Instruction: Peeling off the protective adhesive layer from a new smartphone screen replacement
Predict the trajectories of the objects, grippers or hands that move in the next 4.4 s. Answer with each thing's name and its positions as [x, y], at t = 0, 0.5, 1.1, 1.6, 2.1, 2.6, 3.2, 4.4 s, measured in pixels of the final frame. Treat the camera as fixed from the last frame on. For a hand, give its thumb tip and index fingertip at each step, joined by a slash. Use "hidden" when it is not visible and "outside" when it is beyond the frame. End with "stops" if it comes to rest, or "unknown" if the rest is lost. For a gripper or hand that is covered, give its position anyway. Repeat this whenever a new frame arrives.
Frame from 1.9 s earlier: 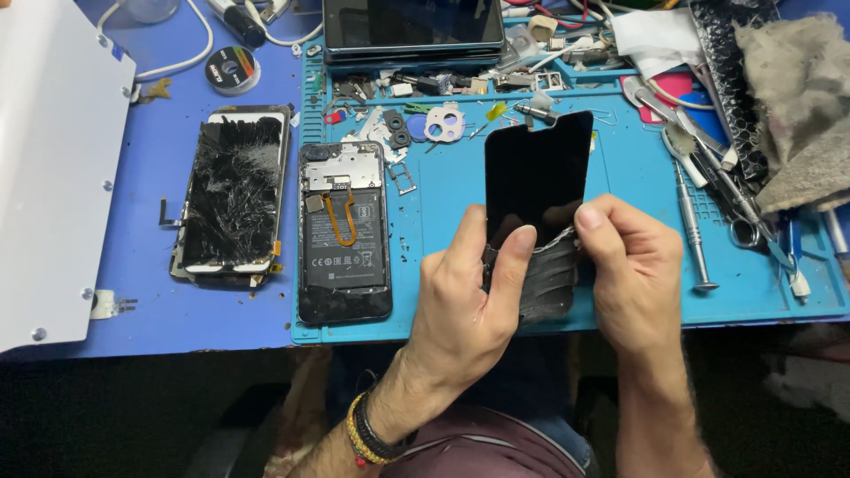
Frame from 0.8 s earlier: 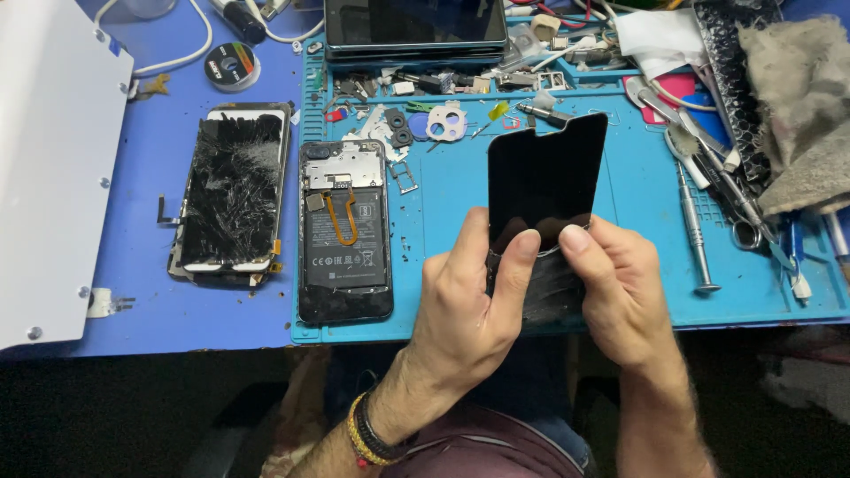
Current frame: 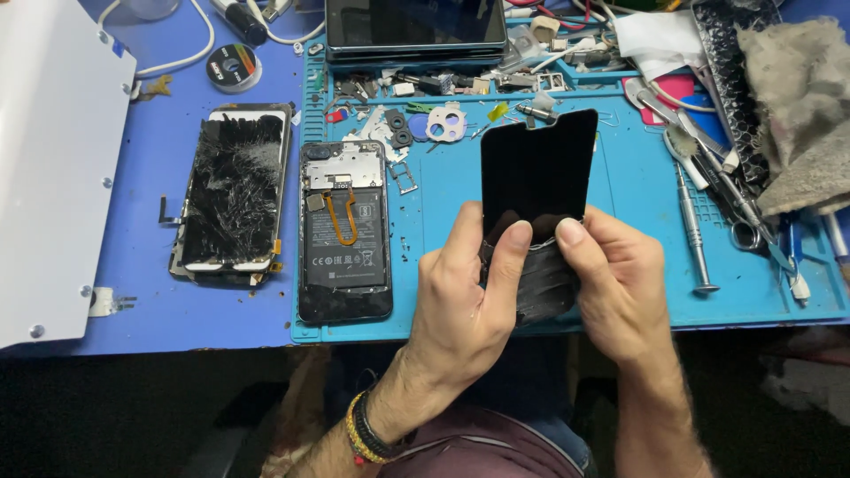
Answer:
black notched smartphone screen with adhesive film: [534, 216] [530, 214] [530, 217] [532, 217] [546, 249] [556, 234] [543, 224] [538, 215]
left hand: [521, 236]/[501, 250] [517, 231]/[492, 247] [518, 237]/[503, 244] [519, 232]/[503, 245] [534, 248]/[526, 239] [548, 239]/[531, 233] [533, 237]/[511, 247] [533, 234]/[510, 241]
right hand: [565, 226]/[539, 232] [595, 232]/[537, 238] [596, 241]/[557, 268] [572, 243]/[532, 231] [579, 256]/[531, 226] [597, 236]/[551, 253] [572, 227]/[550, 246] [571, 219]/[565, 236]

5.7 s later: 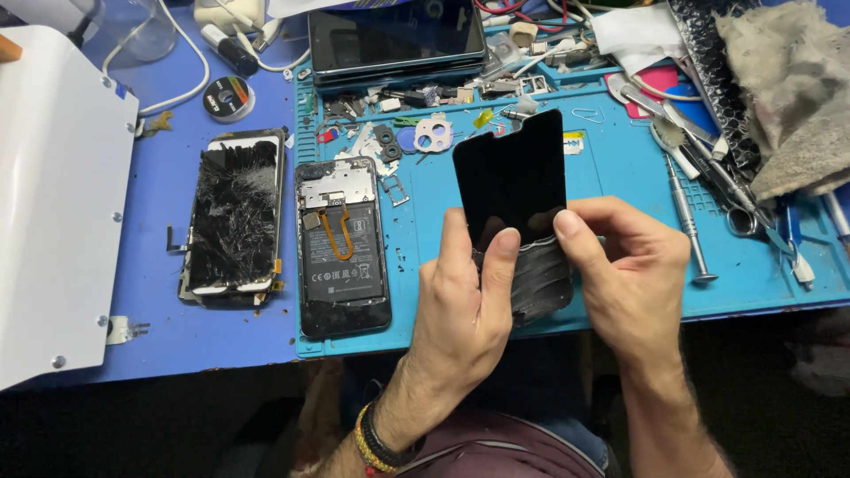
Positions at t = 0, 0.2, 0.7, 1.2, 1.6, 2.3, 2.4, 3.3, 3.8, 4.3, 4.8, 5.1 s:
black notched smartphone screen with adhesive film: [517, 220] [516, 221] [512, 220] [511, 218] [506, 219] [517, 223] [517, 224] [496, 217] [519, 194] [561, 202] [541, 199] [539, 210]
left hand: [509, 239]/[490, 249] [509, 238]/[488, 252] [504, 239]/[483, 247] [506, 239]/[484, 248] [498, 237]/[477, 242] [505, 246]/[484, 248] [509, 250]/[487, 253] [480, 243]/[464, 245] [466, 247]/[487, 212] [486, 228]/[508, 205] [521, 232]/[498, 238] [525, 233]/[518, 229]
right hand: [563, 214]/[557, 215] [570, 213]/[557, 219] [562, 215]/[552, 226] [555, 216]/[550, 239] [570, 226]/[538, 227] [594, 213]/[564, 246] [576, 207]/[597, 262] [581, 227]/[525, 244] [556, 219]/[555, 241] [597, 209]/[569, 199] [567, 228]/[556, 256] [571, 222]/[550, 241]

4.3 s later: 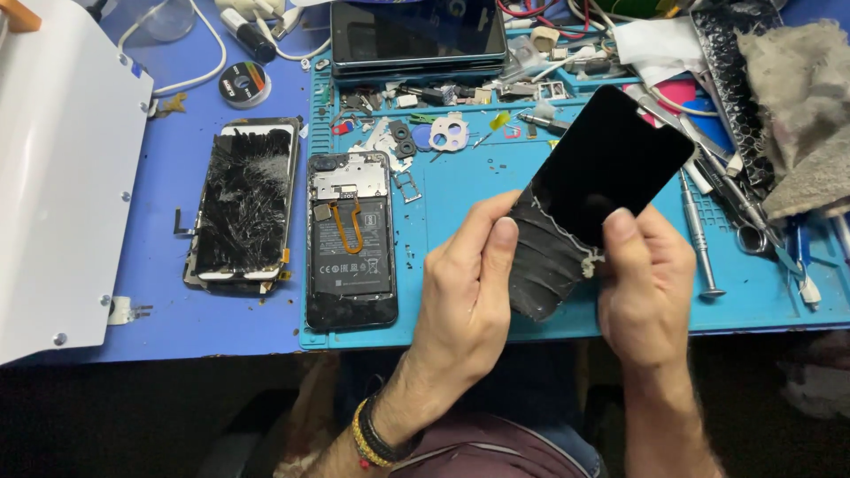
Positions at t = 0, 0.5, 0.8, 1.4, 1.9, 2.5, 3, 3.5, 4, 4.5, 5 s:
black notched smartphone screen with adhesive film: [582, 206] [562, 202] [558, 213] [562, 217] [562, 217] [572, 221] [571, 222] [571, 223] [580, 223] [582, 220] [575, 222]
left hand: [508, 227]/[528, 206] [543, 234]/[516, 239] [546, 235]/[536, 231] [549, 246]/[543, 206] [551, 241]/[542, 215] [561, 254]/[546, 232] [563, 253]/[539, 239] [569, 260]/[551, 228] [541, 260]/[533, 257] [544, 257]/[528, 256] [554, 253]/[523, 241]
right hand: [616, 216]/[588, 204] [585, 233]/[569, 261] [589, 228]/[565, 246] [595, 227]/[591, 267] [591, 230]/[588, 266] [606, 229]/[614, 276] [605, 228]/[607, 274] [608, 229]/[614, 276] [622, 219]/[632, 273] [626, 216]/[641, 275] [617, 217]/[633, 277]

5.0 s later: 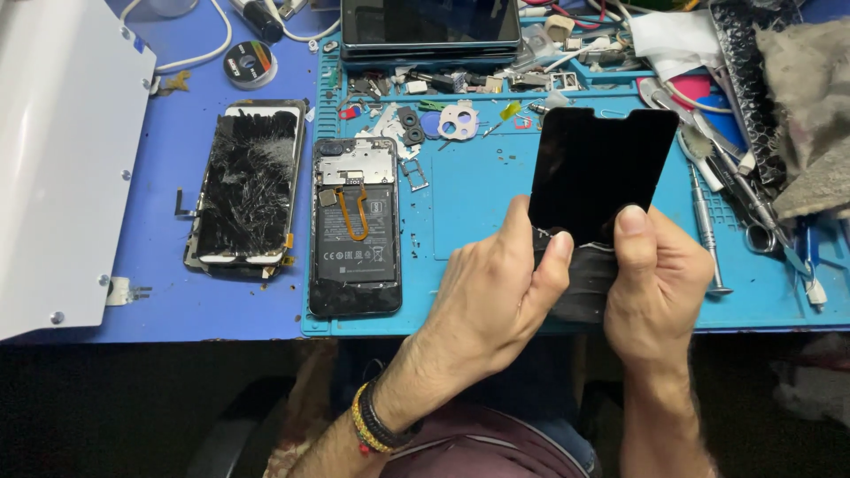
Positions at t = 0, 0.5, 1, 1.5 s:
left hand: [567, 246]/[535, 234] [586, 248]/[532, 244] [576, 254]/[546, 228] [559, 253]/[539, 252]

